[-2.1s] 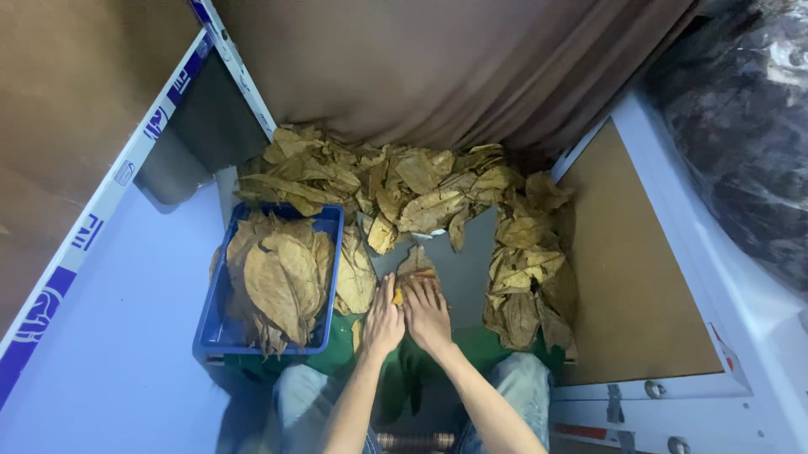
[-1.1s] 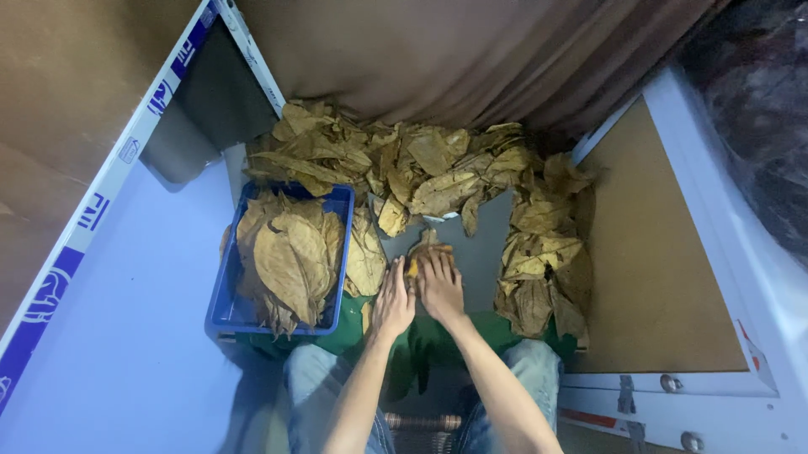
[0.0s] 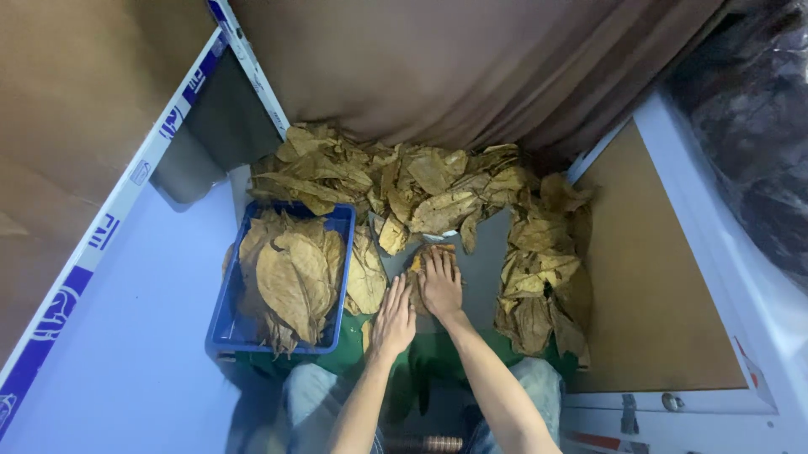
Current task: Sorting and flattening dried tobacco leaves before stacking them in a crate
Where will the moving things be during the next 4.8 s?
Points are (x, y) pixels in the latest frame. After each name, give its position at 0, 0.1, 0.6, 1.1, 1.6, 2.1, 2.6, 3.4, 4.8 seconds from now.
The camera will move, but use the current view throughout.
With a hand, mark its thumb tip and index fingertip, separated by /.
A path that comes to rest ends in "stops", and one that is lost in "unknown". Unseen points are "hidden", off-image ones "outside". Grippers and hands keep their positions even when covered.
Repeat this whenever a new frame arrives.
orange-brown stained cloth: (434, 259) (434, 260) (428, 283) (427, 271) (422, 267) (427, 291) (428, 260) (433, 257) (468, 280)
right hand: (420, 271)/(424, 255) (420, 273)/(426, 257) (417, 302)/(419, 284) (415, 289)/(417, 272) (413, 285)/(411, 271) (416, 311)/(416, 294) (416, 274)/(418, 258) (420, 268)/(423, 253) (460, 294)/(459, 275)

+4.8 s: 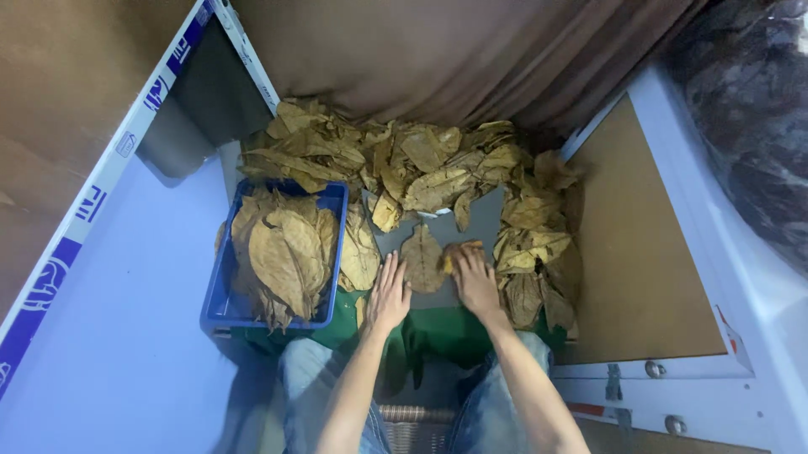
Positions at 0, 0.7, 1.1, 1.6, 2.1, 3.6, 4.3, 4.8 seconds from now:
grey-brown tobacco leaf: (422, 260) (426, 263) (415, 280) (318, 272) (267, 268) (291, 258) stops
small oval tan tobacco leaf: (528, 211) (528, 211) (528, 211) (528, 211) (528, 211) (459, 213) (421, 249) (418, 251)
left hand: (409, 282)/(405, 261) (402, 288)/(411, 274) (400, 298)/(406, 290) (298, 266)/(292, 257) (274, 277)/(272, 254) (446, 221)/(447, 220) (419, 245)/(405, 235) (419, 274)/(413, 256)
right hand: (454, 271)/(454, 252) (432, 304)/(431, 292) (428, 291)/(426, 289) (346, 271)/(355, 257) (297, 272)/(292, 256) (479, 206)/(477, 194) (432, 258)/(434, 252) (446, 254)/(453, 235)

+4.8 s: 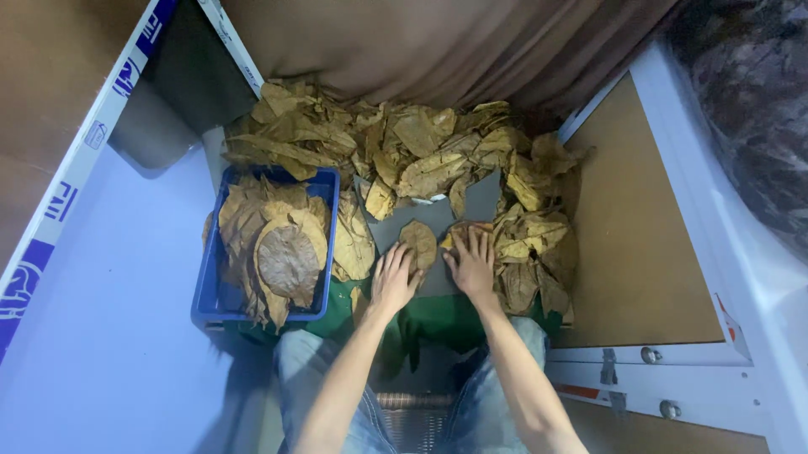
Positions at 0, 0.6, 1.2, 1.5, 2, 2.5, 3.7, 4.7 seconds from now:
orange-brown stained cloth: (467, 241) (418, 268) (419, 234) (421, 258) (419, 237) (414, 238) (416, 252) (421, 263)
left hand: (421, 273)/(414, 253) (421, 285)/(409, 255) (419, 280)/(408, 253) (418, 283)/(406, 244) (421, 283)/(398, 242) (422, 285)/(397, 243) (419, 285)/(393, 240) (418, 285)/(401, 242)
right hand: (448, 252)/(455, 231) (417, 274)/(404, 254) (417, 245)/(409, 226) (421, 272)/(409, 253) (415, 250)/(408, 232) (410, 251)/(400, 232) (418, 267)/(402, 249) (422, 274)/(409, 258)

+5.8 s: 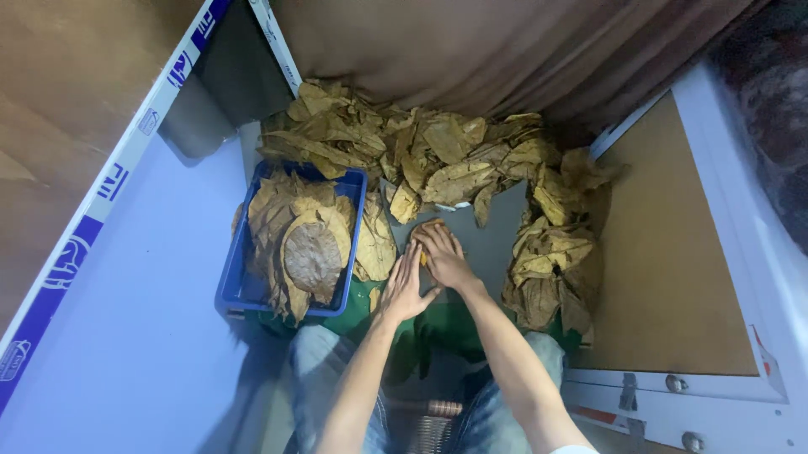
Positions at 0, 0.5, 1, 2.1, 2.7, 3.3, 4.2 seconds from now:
orange-brown stained cloth: (431, 240) (437, 275) (435, 239) (437, 276) (437, 246) (444, 235) (444, 231)
right hand: (429, 254)/(415, 237) (439, 286)/(425, 271) (431, 256)/(425, 236) (439, 292)/(427, 278) (432, 265)/(423, 250) (438, 244)/(434, 225) (440, 246)/(436, 225)

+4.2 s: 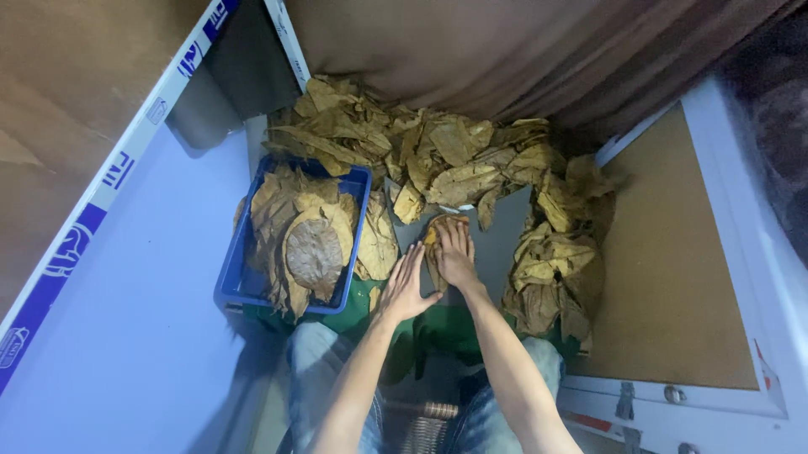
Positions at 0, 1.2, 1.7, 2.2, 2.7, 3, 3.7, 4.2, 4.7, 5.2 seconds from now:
orange-brown stained cloth: (446, 232) (438, 274) (441, 243) (440, 244) (440, 269) (443, 243) (448, 261) (442, 252) (436, 242) (438, 277)
small oval tan tobacco leaf: (436, 262) (443, 247) (436, 257) (436, 254) (442, 246) (438, 254) (441, 246) (439, 246) (433, 256) (442, 248)
right hand: (440, 247)/(437, 225) (440, 289)/(427, 268) (436, 261)/(430, 239) (434, 264)/(427, 244) (440, 283)/(428, 265) (439, 261)/(430, 240) (445, 278)/(437, 256) (441, 267)/(431, 250) (430, 259)/(420, 239) (429, 289)/(428, 279)

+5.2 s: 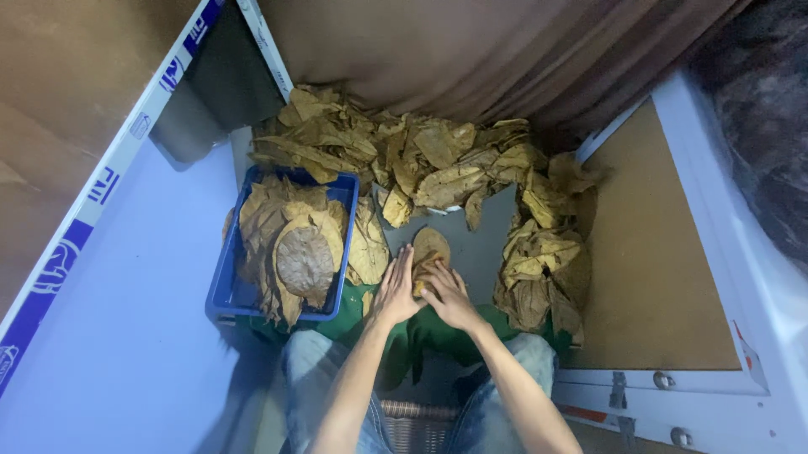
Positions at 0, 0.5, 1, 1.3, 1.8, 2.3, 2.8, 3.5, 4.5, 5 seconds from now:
orange-brown stained cloth: (429, 277) (426, 240) (428, 255) (430, 236) (431, 260) (430, 267) (430, 236) (429, 246) (431, 232) (435, 276)
right hand: (421, 290)/(419, 280) (418, 256)/(411, 244) (423, 269)/(418, 260) (423, 250)/(420, 236) (423, 275)/(420, 263) (424, 282)/(420, 272) (424, 249)/(419, 236) (424, 261)/(419, 249) (423, 245)/(421, 234) (433, 291)/(426, 279)

